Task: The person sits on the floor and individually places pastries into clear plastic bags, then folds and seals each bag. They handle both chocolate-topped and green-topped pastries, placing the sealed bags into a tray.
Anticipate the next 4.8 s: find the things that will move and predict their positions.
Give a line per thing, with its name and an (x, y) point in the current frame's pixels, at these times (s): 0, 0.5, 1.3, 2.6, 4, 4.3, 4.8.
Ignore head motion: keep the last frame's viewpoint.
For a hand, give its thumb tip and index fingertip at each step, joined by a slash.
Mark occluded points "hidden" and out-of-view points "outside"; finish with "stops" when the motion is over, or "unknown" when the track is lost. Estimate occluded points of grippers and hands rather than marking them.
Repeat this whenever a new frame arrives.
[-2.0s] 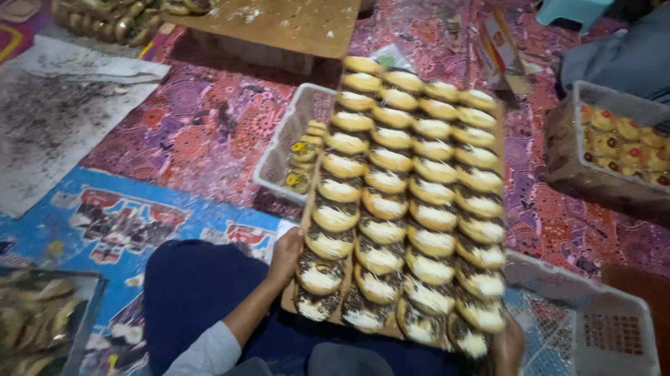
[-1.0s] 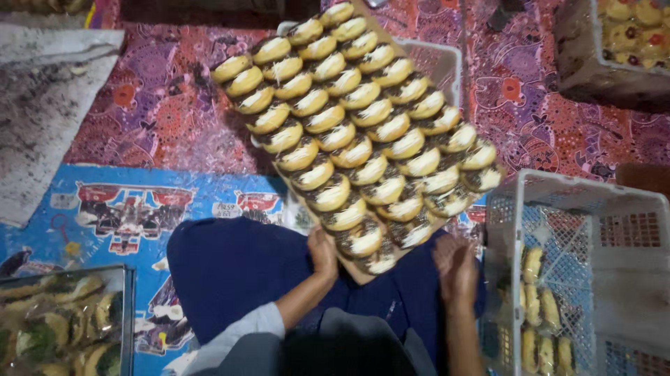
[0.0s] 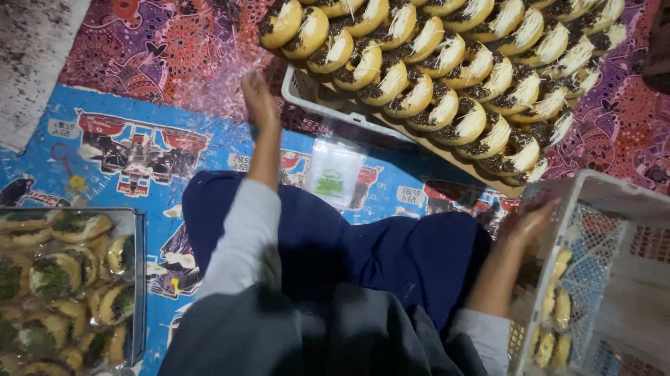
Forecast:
cardboard tray of chocolate donuts: (445, 68) (442, 62) (418, 66) (400, 78) stops
chocolate and cheese donut: (281, 23) (281, 23) (270, 89) (266, 87) (229, 149) (246, 135) (212, 202)
chocolate and cheese donut: (307, 33) (307, 33) (299, 91) (287, 105) stops
chocolate and cheese donut: (332, 50) (332, 50) (328, 98) (319, 110) stops
chocolate and cheese donut: (360, 66) (360, 66) (358, 104) (347, 114) stops
clear plastic bag with green logo: (333, 172) (333, 172) (333, 172) (309, 175) (202, 144) (228, 140) (196, 206)
left hand: (261, 75)/(264, 75) (260, 62)/(262, 56) (249, 105)/(255, 105) (286, 157)/(275, 135) (167, 148)/(186, 117) (243, 163)/(247, 147) (222, 232)/(213, 214)
right hand: (572, 203)/(560, 183) (559, 182)/(539, 176) (567, 154)/(546, 144) (316, 170)/(320, 157) (222, 179)/(229, 137) (234, 169)/(251, 132) (231, 218)/(228, 186)

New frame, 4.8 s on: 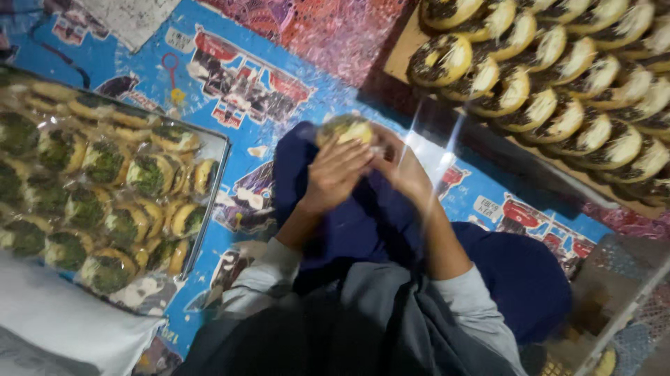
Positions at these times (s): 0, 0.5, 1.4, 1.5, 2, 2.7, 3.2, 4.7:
chocolate and cheese donut: (347, 136) (322, 195) (334, 183) (337, 188) (350, 194) (414, 166) hidden (468, 195)
chocolate and cheese donut: (441, 61) (441, 61) (441, 61) (441, 61) (441, 61) (441, 61) (441, 61) (446, 76)
clear plastic bag with green logo: (347, 136) (321, 189) (332, 175) (334, 179) (349, 187) (415, 164) hidden (468, 195)
clear plastic bag with green logo: (429, 162) (429, 162) (429, 162) (429, 162) (429, 162) (429, 162) (426, 164) (355, 87)
left hand: (366, 171)/(367, 149) (309, 165)/(312, 158) (302, 170)/(304, 156) (302, 172)/(312, 162) (318, 166)/(328, 170) (403, 156)/(396, 157) (433, 157)/(440, 153) (325, 68)/(348, 57)
right hand: (367, 158)/(369, 125) (325, 185)/(315, 165) (355, 189)/(350, 170) (357, 189)/(353, 171) (361, 165)/(361, 166) (420, 162)/(427, 158) (465, 154)/(489, 154) (436, 99)/(478, 65)

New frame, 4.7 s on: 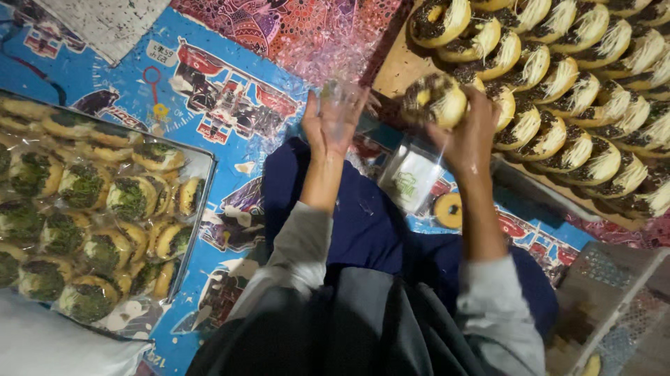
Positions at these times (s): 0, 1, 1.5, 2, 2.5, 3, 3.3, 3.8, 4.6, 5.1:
chocolate and cheese donut: (434, 102) (386, 137) (308, 214) (316, 211) (325, 207) (320, 184) (326, 190) (470, 199) (466, 219) (466, 219)
clear plastic bag with green logo: (341, 107) (391, 143) (313, 203) (318, 204) (325, 195) (321, 183) (325, 188) (469, 199) (466, 219) (466, 219)
clear plastic bag with green logo: (411, 178) (411, 178) (411, 178) (411, 178) (411, 178) (411, 178) (411, 178) (411, 178) (428, 175) (416, 154)
left hand: (310, 91)/(333, 80) (405, 192)/(406, 183) (289, 195)/(291, 193) (301, 201)/(305, 195) (276, 193)/(280, 177) (293, 207)/(290, 212) (310, 219)/(308, 221) (422, 166)/(421, 150) (411, 152)/(411, 129) (386, 152)/(382, 127)
right hand: (424, 125)/(466, 92) (389, 164)/(420, 134) (326, 215)/(323, 209) (332, 170)/(330, 154) (346, 194)/(337, 182) (364, 179)/(364, 194) (359, 180)/(365, 187) (486, 192)/(479, 191) (455, 176)/(461, 165) (414, 189)/(437, 155)

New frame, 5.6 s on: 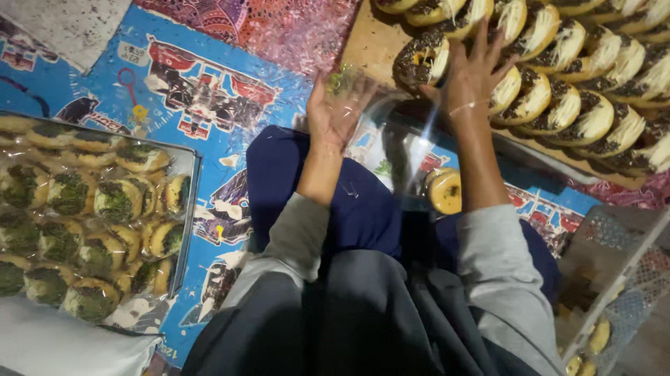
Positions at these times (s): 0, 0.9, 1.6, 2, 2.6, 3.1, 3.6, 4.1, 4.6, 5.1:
chocolate and cheese donut: (423, 61) (377, 104) (301, 192) (289, 197) (281, 208) (291, 188) (296, 202) (292, 184) (298, 191) (300, 194)
clear plastic bag with green logo: (345, 89) (376, 110) (307, 182) (295, 188) (286, 201) (294, 176) (298, 194) (294, 179) (300, 187) (302, 190)
left hand: (320, 74)/(336, 70) (397, 164)/(395, 149) (286, 186)/(287, 181) (267, 192)/(266, 188) (262, 186)/(266, 177) (276, 194)/(278, 179) (273, 182)/(283, 180) (256, 172)/(268, 178) (270, 183)/(275, 180) (266, 197)/(270, 208)
right hand: (419, 88)/(457, 35) (394, 134)/(406, 96) (317, 175)/(321, 170) (298, 163)/(300, 158) (273, 200)/(256, 186) (312, 198)/(310, 166) (310, 173)/(306, 168) (320, 165)/(316, 162) (315, 193)/(327, 177) (332, 191)/(336, 199)

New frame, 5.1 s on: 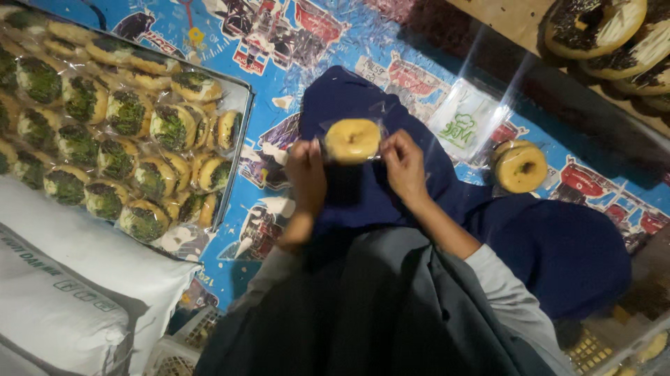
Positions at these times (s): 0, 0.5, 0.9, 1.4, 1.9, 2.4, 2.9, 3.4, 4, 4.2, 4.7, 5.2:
chocolate and cheese donut: (510, 159) (510, 159) (510, 159) (506, 156) (604, 199) outside outside outside outside outside hidden hidden
chocolate and cheese donut: (521, 168) (521, 168) (521, 168) (509, 156) (594, 196) outside outside outside outside outside hidden hidden
chocolate and cheese donut: (352, 140) (388, 132) (546, 175) (513, 155) (589, 195) outside hidden hidden hidden hidden hidden hidden
chocolate and cheese donut: (595, 23) (595, 23) (595, 23) (595, 23) (595, 23) (595, 23) (595, 23) (595, 23) (595, 23) (595, 23) outside (529, 65)
clear plastic bag with green logo: (510, 159) (510, 159) (510, 159) (506, 156) (604, 199) outside outside outside outside outside hidden hidden
clear plastic bag with green logo: (521, 168) (521, 168) (521, 168) (509, 156) (594, 196) outside outside outside outside outside hidden hidden
clear plastic bag with green logo: (352, 138) (388, 130) (544, 175) (513, 155) (589, 195) outside hidden hidden hidden hidden hidden hidden
clear plastic bag with green logo: (466, 120) (466, 120) (466, 120) (466, 120) (466, 120) (466, 120) (466, 120) (482, 110) (515, 63) (504, 68) (483, 32) (487, 35)
left hand: (316, 138)/(317, 151) (361, 147)/(359, 156) (490, 147)/(479, 150) (499, 145)/(481, 145) (579, 179)/(567, 175) (508, 173)/(500, 169) (467, 87)/(478, 72) (513, 121)/(529, 111) (539, 116)/(552, 100) (529, 88)/(520, 24) (490, 4)/outside (466, 10)/outside
right hand: (386, 141)/(389, 151) (412, 141)/(423, 128) (573, 174)/(557, 175) (528, 151)/(545, 148) (597, 201)/(614, 179) outside outside (535, 123)/(550, 105) (544, 108)/(577, 71) (525, 103)/(564, 61) (595, 43)/outside (511, 106)/(585, 61)

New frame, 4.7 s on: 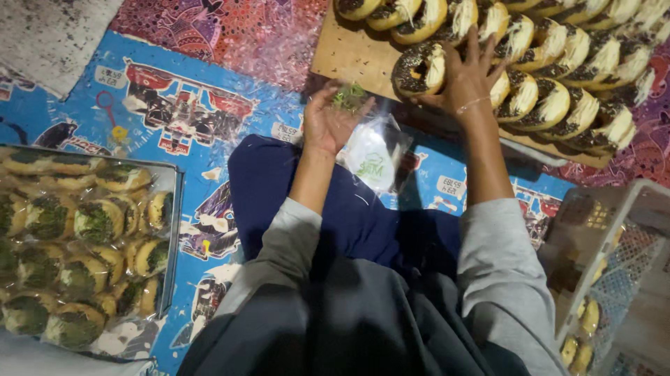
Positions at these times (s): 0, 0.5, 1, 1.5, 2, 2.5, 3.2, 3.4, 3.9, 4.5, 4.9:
chocolate and cheese donut: (422, 71) (369, 126) (378, 140) (377, 136) (386, 148) (410, 160) (404, 118) (396, 116) (307, 187) (279, 198) (277, 190)
clear plastic bag with green logo: (351, 102) (352, 105) (356, 109) (363, 114) (360, 113) (343, 104) (392, 124) (391, 121) (312, 182) (286, 190) (282, 184)
left hand: (332, 89)/(338, 79) (313, 97)/(333, 78) (314, 104)/(332, 84) (337, 109)/(356, 86) (327, 102)/(349, 86) (312, 100)/(326, 79) (403, 172)/(356, 136) (400, 165)/(403, 150) (286, 189)/(288, 185) (259, 174)/(260, 164) (245, 180)/(251, 170)
right hand: (420, 100)/(448, 40) (365, 157)/(395, 119) (370, 168)/(398, 135) (373, 171)/(398, 134) (375, 167)/(404, 134) (396, 182)/(426, 149) (388, 138)/(424, 111) (386, 136)/(420, 106) (324, 189)/(325, 174) (258, 182)/(245, 168) (339, 133)/(335, 118)

